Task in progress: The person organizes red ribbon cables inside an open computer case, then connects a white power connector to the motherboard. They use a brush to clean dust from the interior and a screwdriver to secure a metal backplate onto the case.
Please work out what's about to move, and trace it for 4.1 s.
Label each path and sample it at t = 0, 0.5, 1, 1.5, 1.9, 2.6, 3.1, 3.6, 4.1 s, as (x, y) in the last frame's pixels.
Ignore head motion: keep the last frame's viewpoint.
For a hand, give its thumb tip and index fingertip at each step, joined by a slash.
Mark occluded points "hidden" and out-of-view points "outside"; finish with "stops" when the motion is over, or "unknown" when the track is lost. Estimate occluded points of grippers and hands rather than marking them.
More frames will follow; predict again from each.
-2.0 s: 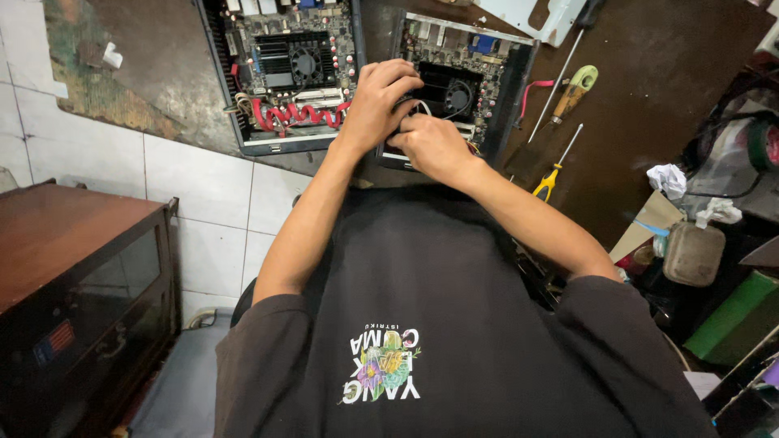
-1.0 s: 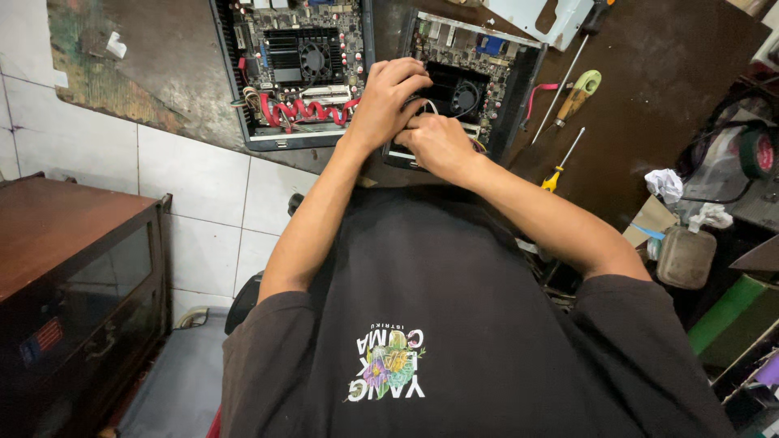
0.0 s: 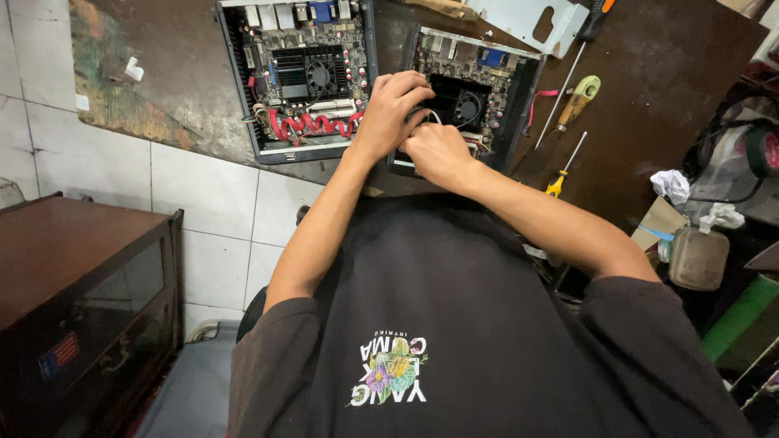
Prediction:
short red SATA cable: (536, 97) (536, 97) (536, 97) (536, 97) (537, 102) (567, 124) (545, 155) (525, 176) (536, 168)
left hand: (429, 113)/(432, 97) (431, 111)/(429, 97) (432, 113)/(434, 103) (444, 124)/(443, 114) (474, 158)/(487, 146) (511, 174)/(520, 161) (554, 148)/(570, 116) (569, 174)/(591, 163) (538, 177)/(542, 176)
right hand: (421, 150)/(414, 149) (416, 147)/(412, 145) (416, 161)/(415, 149) (514, 146)/(512, 134) (538, 128)/(534, 119) (561, 152)/(559, 143) (526, 181)/(519, 167) (490, 186)/(485, 179) (552, 169)/(537, 151)

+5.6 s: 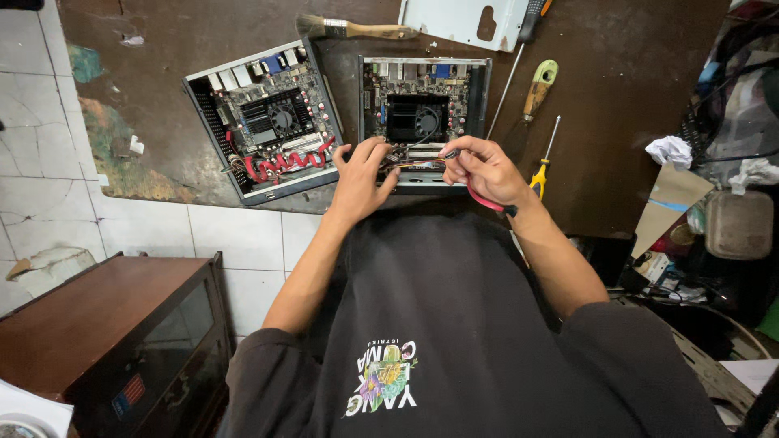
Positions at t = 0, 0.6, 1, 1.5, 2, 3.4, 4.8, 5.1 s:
short red SATA cable: (473, 192) (465, 187) (451, 182) (413, 170) (401, 185) (409, 188) (423, 96) (404, 82)
left hand: (397, 172)/(392, 154) (377, 163)/(375, 161) (374, 166)/(372, 144) (378, 163)/(357, 134) (377, 163)/(353, 131) (377, 164)/(342, 131) stops
right hand: (461, 155)/(443, 153) (443, 151)/(429, 146) (404, 151)/(390, 143) (386, 135)/(388, 135) (384, 142)/(390, 135) (384, 145)/(387, 138) (390, 143)/(389, 140) (388, 139)/(386, 141)

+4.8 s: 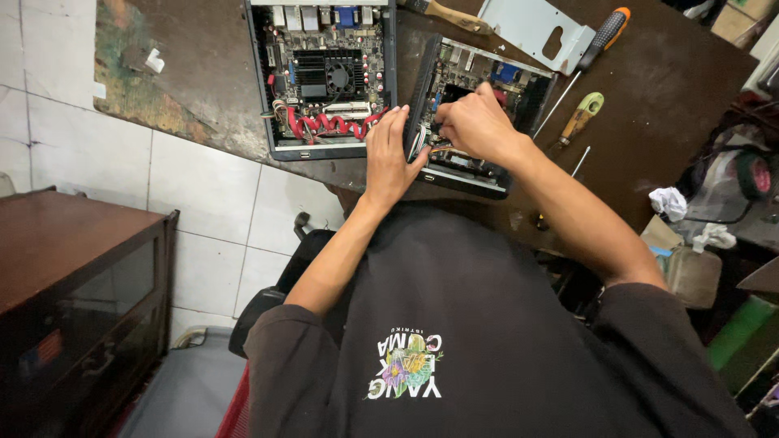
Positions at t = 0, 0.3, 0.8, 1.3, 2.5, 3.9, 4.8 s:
short red SATA cable: (494, 95) (479, 76) (474, 75) (472, 78) (463, 83) (470, 106) (483, 97)
left hand: (427, 147)/(406, 107) (426, 149)/(407, 109) (426, 148)/(407, 109) (426, 150)/(406, 110) (426, 151)/(408, 114) (426, 142)/(429, 125) (465, 151)/(465, 111)
right hand: (445, 132)/(445, 130) (443, 128)/(441, 130) (434, 128)/(439, 131) (432, 129)/(441, 132) (431, 134)/(436, 135) (504, 121)/(491, 108) (487, 137)/(494, 109)

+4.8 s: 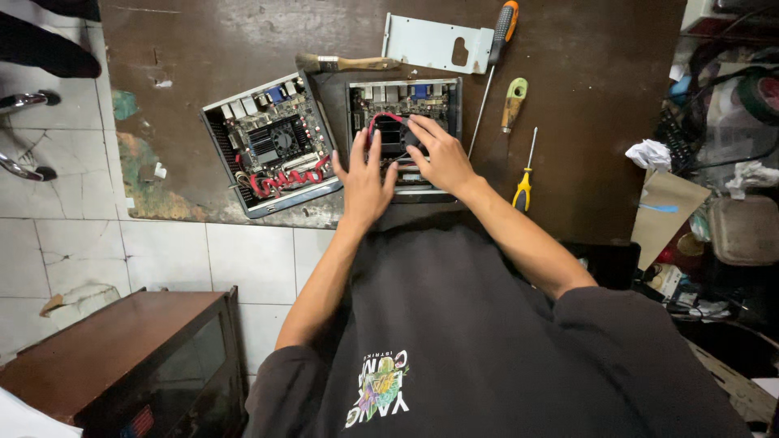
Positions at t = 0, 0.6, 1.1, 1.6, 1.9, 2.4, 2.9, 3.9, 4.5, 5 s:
open mini computer case with orange and white wires: (404, 139) (404, 139) (404, 139) (404, 139) (405, 136) (411, 159) (413, 172) (412, 148) stops
left hand: (395, 165)/(378, 132) (399, 148)/(375, 118) (371, 189)/(373, 176) (393, 191)/(384, 158) (382, 195)/(367, 165) (390, 224)/(377, 213) (390, 195)/(375, 173) (383, 142)/(371, 109) (379, 141)/(358, 104) (377, 140)/(354, 102)
right hand: (408, 147)/(405, 122) (433, 131)/(430, 117) (525, 147)/(522, 141) (473, 174)/(471, 164) (447, 172)/(462, 151) (458, 191)/(464, 163) (457, 196)/(464, 175) (452, 54)/(466, 12) (439, 71)/(436, 9) (438, 73)/(438, 15)

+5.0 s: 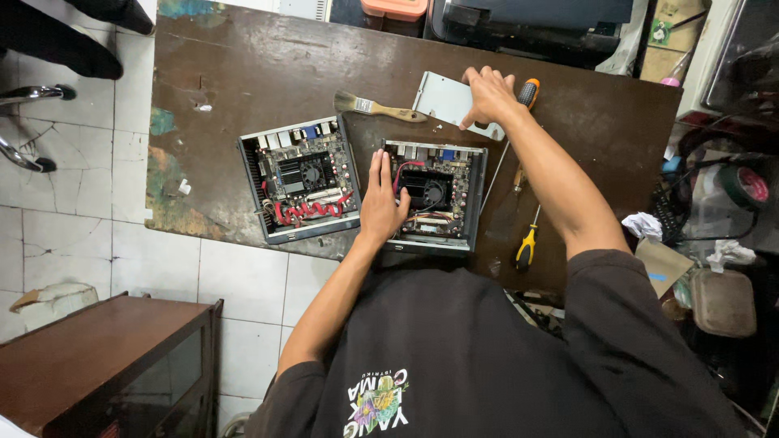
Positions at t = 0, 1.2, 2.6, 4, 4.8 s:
light grey metal plate with cutout: (460, 106) (433, 186) (372, 203) stops
wooden-handled paintbrush: (380, 109) (380, 109) (380, 109) (428, 198) (460, 185)
left hand: (402, 189)/(386, 154) (373, 186)/(372, 160) (362, 165)/(362, 174) (370, 156)/(369, 173) (371, 159)/(366, 179)
right hand: (460, 132)/(465, 83) (425, 182)/(414, 165) (487, 181)/(486, 169) (438, 211)/(434, 198) (443, 178)/(447, 178)

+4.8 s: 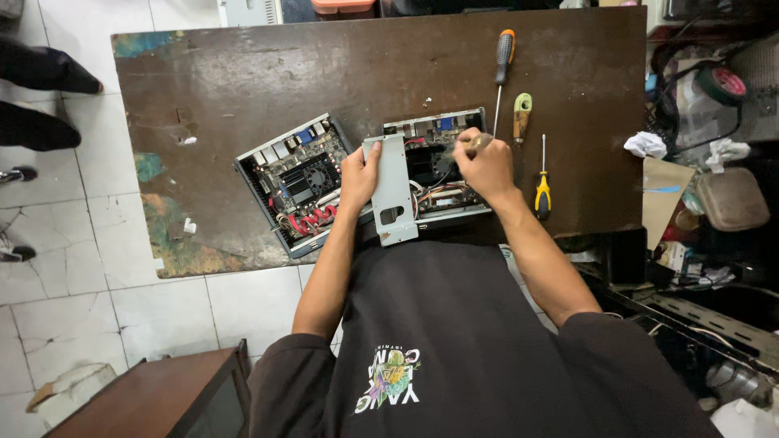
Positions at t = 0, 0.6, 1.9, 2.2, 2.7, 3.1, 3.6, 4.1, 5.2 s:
wooden-handled paintbrush: (472, 147) (483, 145) (458, 167) (452, 163) (475, 188) (463, 197) (453, 193) (485, 156) (485, 162)
right hand: (455, 144)/(459, 143) (468, 140)/(463, 133) (435, 166)/(432, 164) (437, 164)/(436, 170) (453, 188)/(447, 185) (451, 199)/(449, 197) (432, 201)/(432, 202) (473, 145)/(469, 138) (468, 159)/(470, 153)

